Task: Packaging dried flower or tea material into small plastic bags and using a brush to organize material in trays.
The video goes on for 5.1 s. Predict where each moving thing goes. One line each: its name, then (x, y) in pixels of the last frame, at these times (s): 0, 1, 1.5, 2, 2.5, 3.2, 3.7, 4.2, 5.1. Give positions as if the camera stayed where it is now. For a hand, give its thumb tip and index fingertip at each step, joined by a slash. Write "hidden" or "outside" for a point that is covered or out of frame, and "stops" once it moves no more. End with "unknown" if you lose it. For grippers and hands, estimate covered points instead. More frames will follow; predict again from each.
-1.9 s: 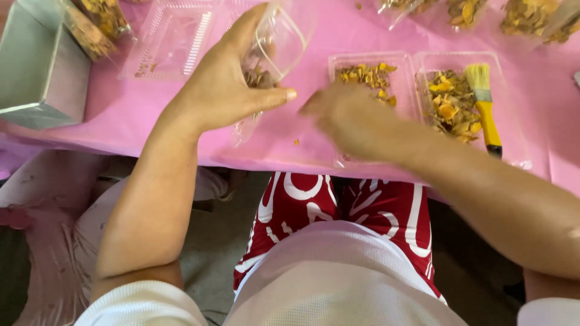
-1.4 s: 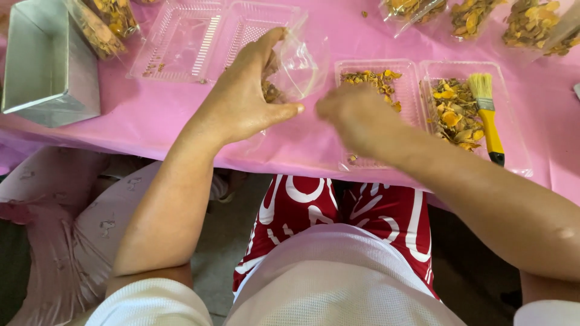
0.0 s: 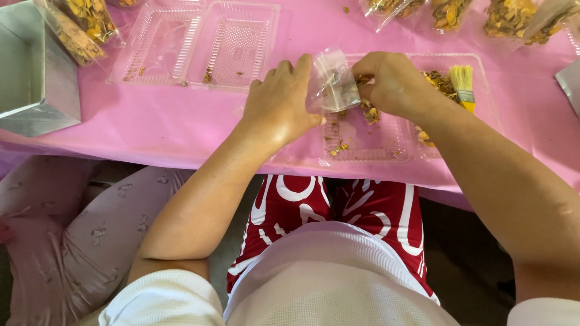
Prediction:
clear zip bag: (328, 83) (350, 84) (343, 65) (353, 69) (358, 69) (333, 126) (292, 91) (300, 75) (310, 84)
bunch of dried yellow-brown pieces: (366, 92) (367, 95) (377, 86) stops
left hand: (324, 121)/(308, 66) (352, 119)/(336, 63) (359, 100)/(326, 37) (365, 103)/(352, 34) (321, 127)/(360, 33) (275, 95)/(380, 109) (302, 106)/(319, 59) (307, 102)/(293, 48) (313, 110)/(299, 61)
right hand: (362, 91)/(347, 83) (387, 71)/(369, 40) (378, 66)/(378, 45) (383, 78)/(364, 59) (391, 1)/(399, 16) (368, 101)/(375, 100) (370, 65)/(369, 70) (347, 139)/(344, 148) (355, 131)/(344, 136)

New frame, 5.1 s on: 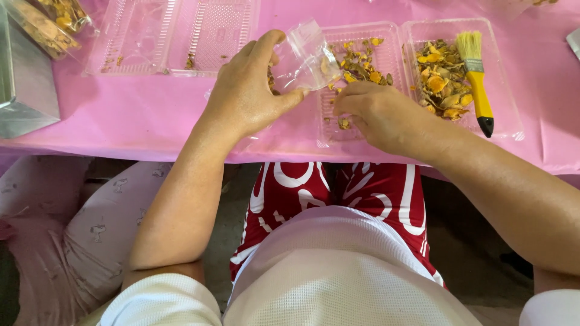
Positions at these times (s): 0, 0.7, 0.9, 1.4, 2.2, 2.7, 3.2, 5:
clear zip bag: (297, 65) (310, 68) (316, 68) (312, 69) (313, 61) (292, 61) (293, 61) (283, 26)
left hand: (301, 94)/(283, 41) (315, 97)/(294, 43) (319, 98)/(300, 46) (317, 101)/(296, 46) (324, 89)/(303, 29) (303, 90)/(278, 31) (307, 90)/(282, 31) (307, 37)/outside
right hand: (348, 114)/(337, 120) (366, 119)/(356, 130) (357, 118)/(361, 124) (351, 112)/(353, 121) (369, 16)/(363, 12) (335, 82)/(351, 63) (372, 54)/(359, 45) (386, 18)/(377, 11)

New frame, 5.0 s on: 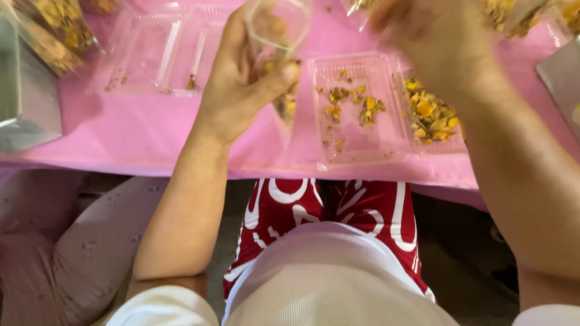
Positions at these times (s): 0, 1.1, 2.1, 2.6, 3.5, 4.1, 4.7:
clear zip bag: (279, 59) (287, 71) (303, 74) (322, 86) (315, 72) (292, 65) (295, 68)
bunch of dried yellow-brown pieces: (353, 103) (353, 103) (345, 102) (367, 80) (358, 110) (346, 110) (343, 110)
left hand: (300, 69)/(279, 13) (304, 98)/(264, 24) (315, 103)/(286, 41) (321, 115)/(304, 67) (329, 92)/(304, 29) (309, 83)/(271, 15) (314, 89)/(277, 24)
right hand: (372, 51)/(364, 45) (334, 100)/(328, 82) (360, 105)/(338, 98) (360, 91)/(351, 79) (400, 29)/(385, 30) (357, 96)/(343, 94) (357, 97)/(345, 108)

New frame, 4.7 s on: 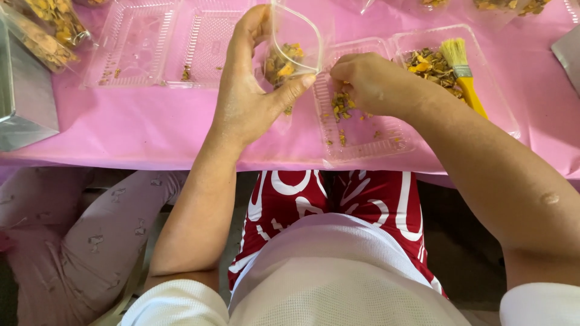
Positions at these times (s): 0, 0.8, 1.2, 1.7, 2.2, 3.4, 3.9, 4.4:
clear zip bag: (290, 56) (310, 70) (324, 75) (327, 71) (304, 58) (303, 65) (310, 71) (327, 78)
bunch of dried yellow-brown pieces: (343, 100) (340, 114) (366, 57) (360, 45) (298, 66) (292, 73) (295, 82) (311, 90)
left hand: (310, 78)/(269, 9) (312, 99)/(293, 45) (323, 106)/(304, 60) (343, 100)/(314, 50) (323, 73)/(291, 14) (322, 88)/(287, 20) (321, 99)/(297, 40) (331, 109)/(311, 53)
right hand: (357, 85)/(346, 97) (346, 108)/(334, 111) (356, 63)/(355, 48) (369, 30)/(351, 31) (387, 99)/(371, 102) (335, 104)/(325, 104) (341, 96)/(338, 103) (354, 58)/(352, 50)

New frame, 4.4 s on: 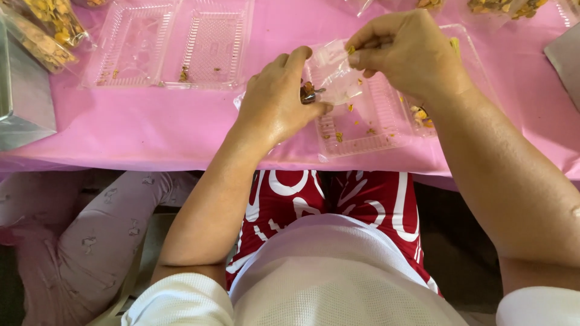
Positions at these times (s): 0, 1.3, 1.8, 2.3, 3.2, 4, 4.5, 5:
clear zip bag: (324, 80) (294, 56) (291, 61) (304, 67) (308, 71) (302, 66) (302, 64) (304, 62)
bunch of dried yellow-brown pieces: (308, 91) (289, 68) (284, 72) (290, 79) (302, 81) (293, 76) stops
left hand: (328, 110)/(309, 56) (308, 77)/(265, 7) (308, 82)/(267, 16) (322, 97)/(292, 32) (331, 97)/(301, 31) (320, 86)/(284, 24) (320, 87)/(287, 27) (324, 89)/(288, 24)
right hand: (351, 60)/(349, 52) (337, 105)/(324, 101) (366, 108)/(330, 103) (356, 101)/(347, 109) (387, 41)/(370, 33) (347, 106)/(337, 103) (363, 122)/(333, 117) (363, 88)/(352, 92)

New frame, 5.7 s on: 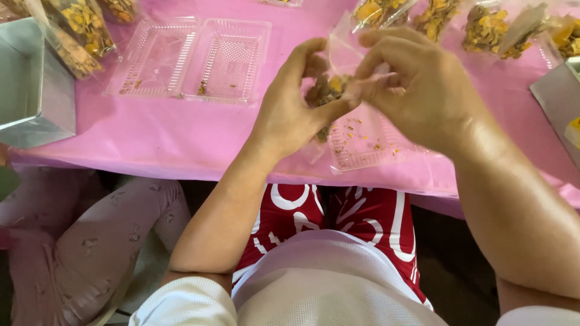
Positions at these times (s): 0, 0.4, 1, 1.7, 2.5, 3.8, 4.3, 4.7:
clear zip bag: (335, 80) (387, 79) (369, 63) (384, 52) (434, 49) (408, 85) (396, 103) (406, 105)
bunch of dried yellow-brown pieces: (327, 92) (389, 97) (366, 71) (379, 64) (418, 71) (390, 108) (390, 118) (401, 120)
left hand: (356, 102)/(326, 44) (370, 83)/(373, 42) (341, 33)/(362, 32) (350, 13)/(379, 20) (399, 68)/(405, 32) (380, 70)/(388, 58) (390, 79)/(392, 65) (406, 82)/(406, 73)
right hand: (358, 74)/(367, 72) (420, 19)/(409, 27) (409, 139)/(426, 95) (393, 108)/(398, 99) (459, 68)/(425, 54) (432, 90)/(415, 60) (420, 77)/(417, 70) (425, 82)/(425, 81)

